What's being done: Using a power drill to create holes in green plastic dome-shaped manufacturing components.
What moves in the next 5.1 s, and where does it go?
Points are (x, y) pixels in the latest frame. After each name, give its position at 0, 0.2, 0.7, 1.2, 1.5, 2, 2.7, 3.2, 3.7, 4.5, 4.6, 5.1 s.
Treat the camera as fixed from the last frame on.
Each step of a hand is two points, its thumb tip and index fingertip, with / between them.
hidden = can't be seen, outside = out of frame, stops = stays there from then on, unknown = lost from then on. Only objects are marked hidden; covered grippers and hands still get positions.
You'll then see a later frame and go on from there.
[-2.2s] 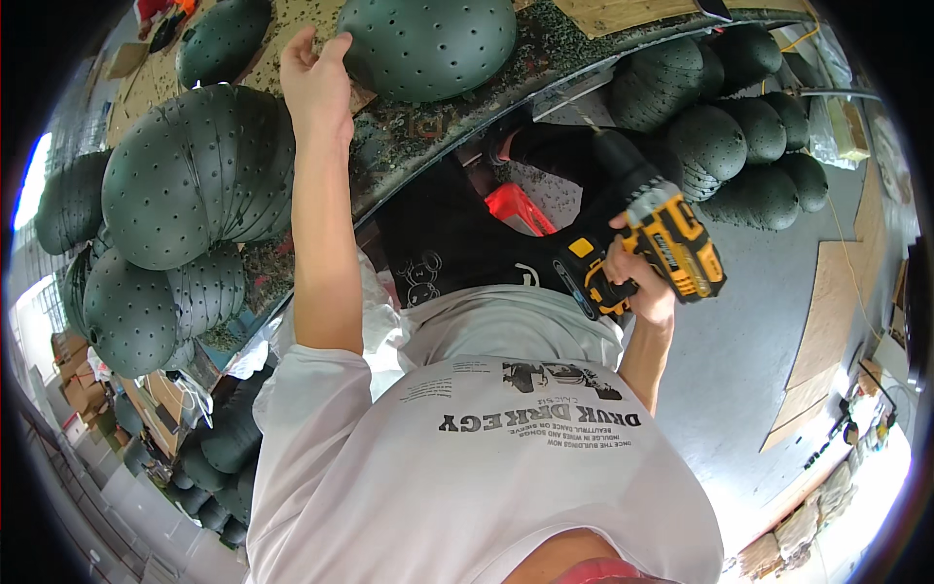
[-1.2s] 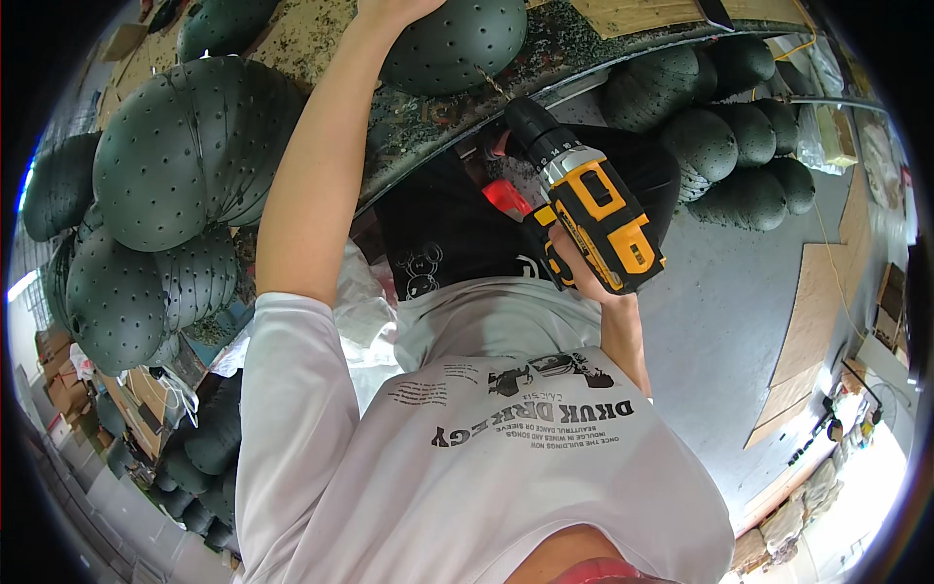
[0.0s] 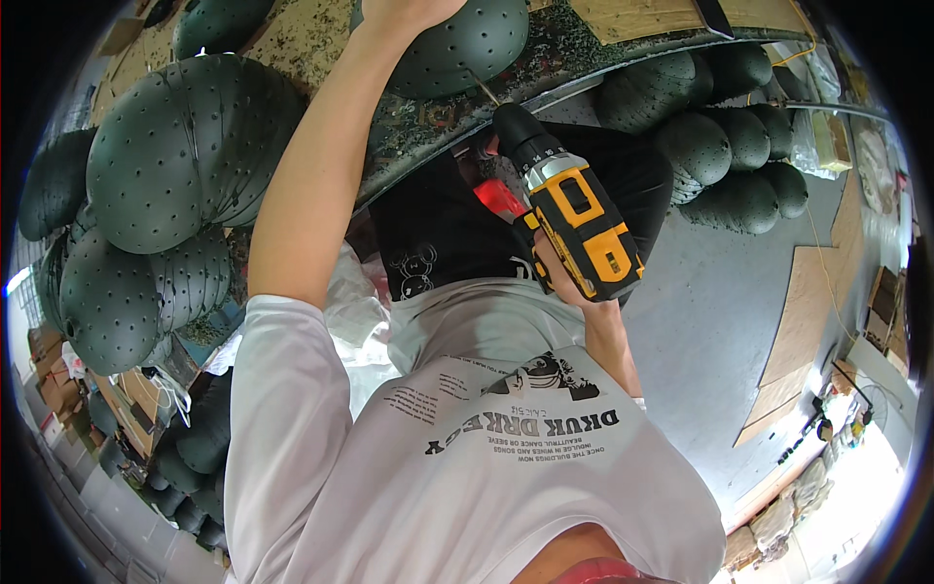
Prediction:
yellow and black cordless drill: (575, 216) (569, 212) (546, 209) (552, 206) (560, 208) (564, 210) (548, 168) (534, 178) (611, 242) (662, 219) stops
green perforated plastic dome: (460, 44) (461, 40) (461, 35) (459, 35) (457, 36) (454, 37) (453, 61) (456, 57) (452, 54) (462, 35) (455, 31) (461, 27)
right hand: (535, 239)/(540, 231) (534, 234)/(540, 213) (522, 238)/(539, 203) (533, 235)/(549, 204) (534, 237)/(551, 193) (535, 237)/(553, 204) (522, 207)/(534, 168) (512, 210)/(536, 172) (571, 256)/(579, 225) (658, 229)/(644, 206) stops

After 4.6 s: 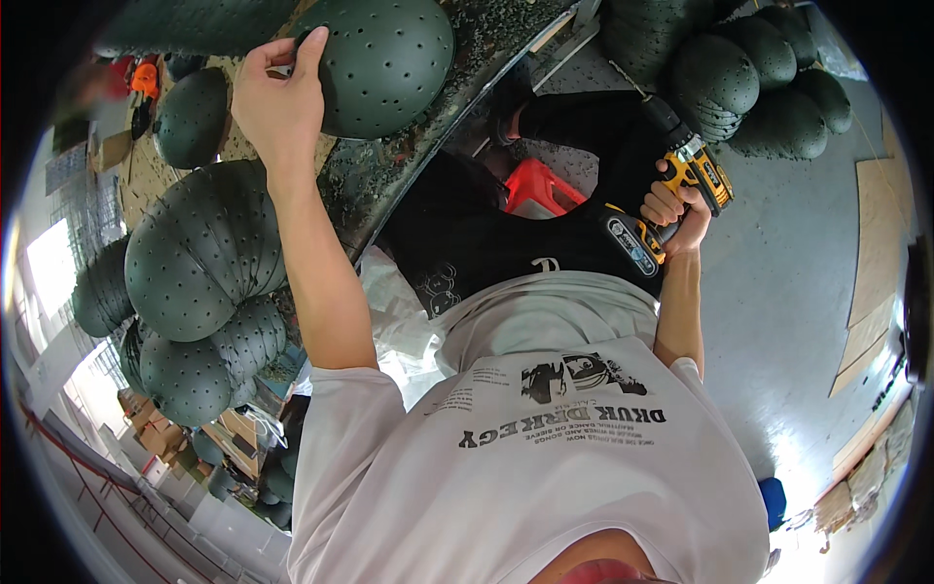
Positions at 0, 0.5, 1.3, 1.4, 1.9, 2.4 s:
yellow and black cordless drill: (690, 178) (691, 175) (617, 198) (639, 173) outside outside
green perforated plastic dome: (375, 63) (371, 61) (374, 67) (374, 67) (370, 53) (99, 156)
left hand: (329, 30)/(289, 43) (295, 31)/(275, 30) (324, 8)/outside (333, 21)/(303, 10) (337, 33)/(315, 24) unknown
right hand: (686, 191)/(665, 167) (687, 190)/(666, 165) (578, 219)/(580, 196) (591, 185)/(590, 154) outside outside

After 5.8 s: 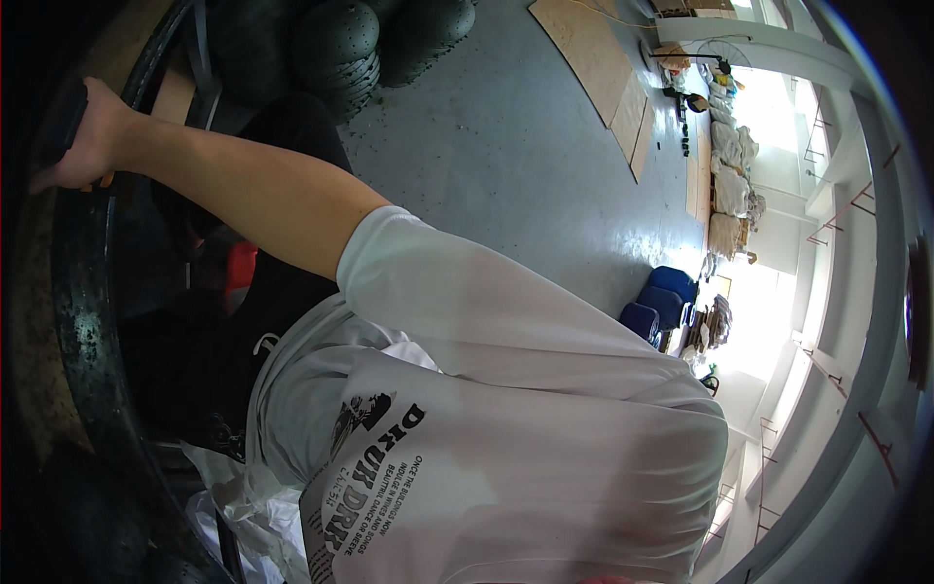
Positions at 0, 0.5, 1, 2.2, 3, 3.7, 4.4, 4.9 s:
yellow and black cordless drill: hidden (134, 148) (188, 4) hidden (133, 146) (157, 27) hidden hidden

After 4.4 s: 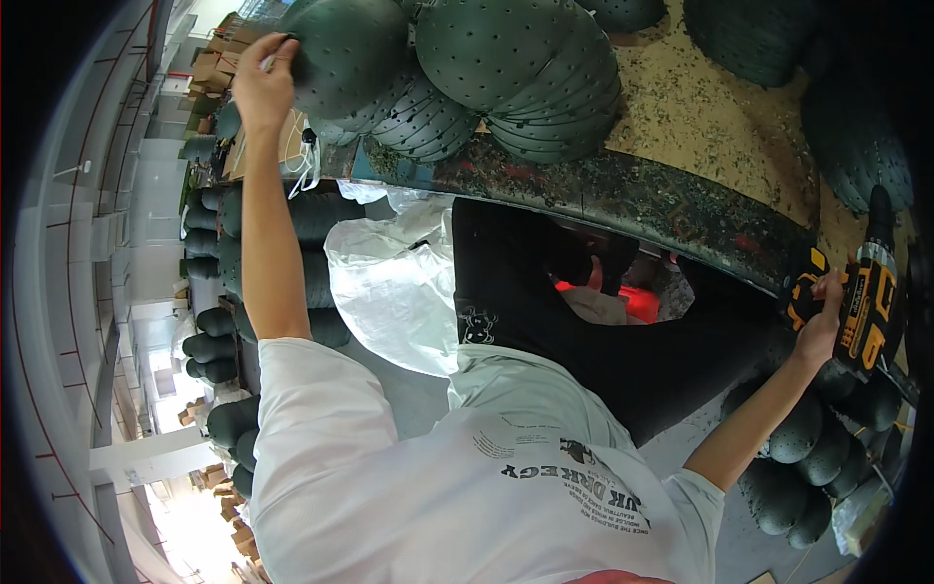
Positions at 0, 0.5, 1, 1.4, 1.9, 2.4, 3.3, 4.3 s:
yellow and black cordless drill: (864, 304) (861, 310) (858, 318) (862, 302) (805, 411) (713, 396) (711, 385) (718, 383)
green perforated plastic dome: (344, 53) (539, 75) (735, 176) (729, 165) (732, 184) (726, 192) stops
right hand: (832, 272)/(844, 251) (833, 272)/(828, 270) (829, 277)/(845, 255) (832, 273)/(841, 253) (779, 366)/(803, 338) (683, 382)/(697, 357) (677, 367)/(690, 346) (684, 363)/(693, 349)

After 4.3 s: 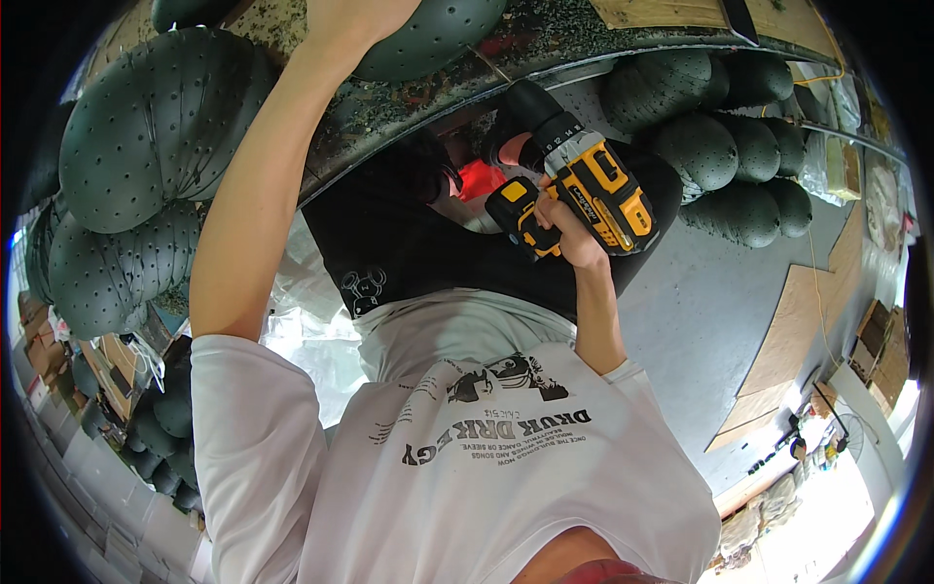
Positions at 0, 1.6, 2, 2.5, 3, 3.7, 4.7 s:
yellow and black cordless drill: (594, 187) (569, 157) (581, 155) (593, 170) (591, 156) (602, 172) (658, 209)
green perforated plastic dome: (435, 32) (451, 26) (454, 27) (468, 36) (464, 34) (458, 31) (425, 7)
right hand: (544, 200)/(540, 182) (520, 170)/(520, 150) (526, 165)/(529, 143) (540, 170)/(545, 161) (543, 166)/(541, 158) (554, 186)/(552, 170) (657, 216)/(650, 173)

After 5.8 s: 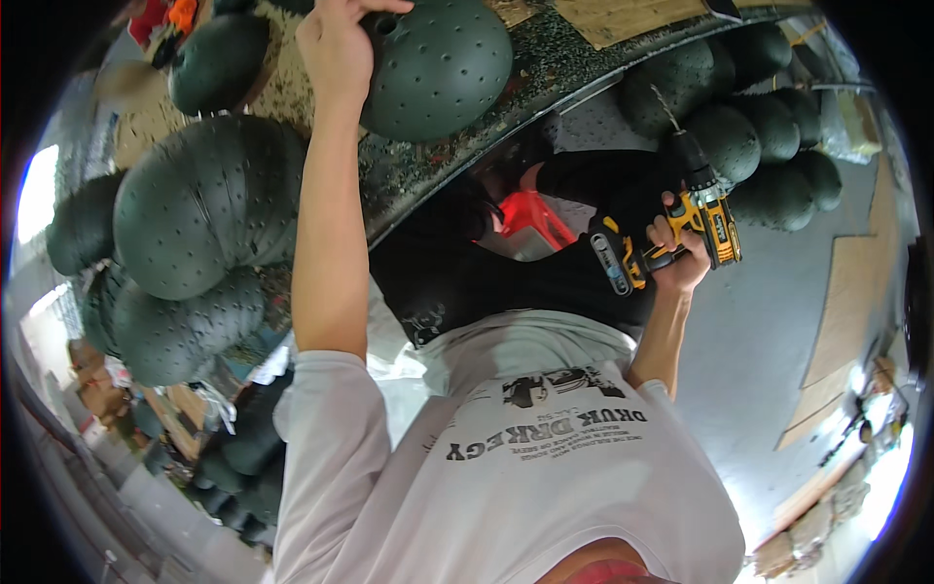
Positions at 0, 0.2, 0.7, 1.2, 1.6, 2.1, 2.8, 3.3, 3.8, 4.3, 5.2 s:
yellow and black cordless drill: (703, 222) (720, 194) (688, 123) (691, 115) (679, 33) (601, 1) (767, 38) (679, 15) (600, 39) (591, 50) (619, 22)
green perforated plastic dome: (435, 66) (428, 67) (432, 71) (435, 71) (445, 73) (458, 73) (457, 70) (437, 75) (430, 65) (430, 65) (393, 9)
left hand: outside outside outside outside outside outside outside outside (293, 50)/(317, 40) (351, 170)/(384, 155) (326, 50)/(345, 9)
right hand: (690, 235)/(684, 187) (673, 217)/(665, 161) (646, 174)/(625, 120) (646, 176)/(620, 114) (657, 132)/(622, 69) (625, 67)/(585, 34) (724, 119)/(673, 40) outside outside outside outside

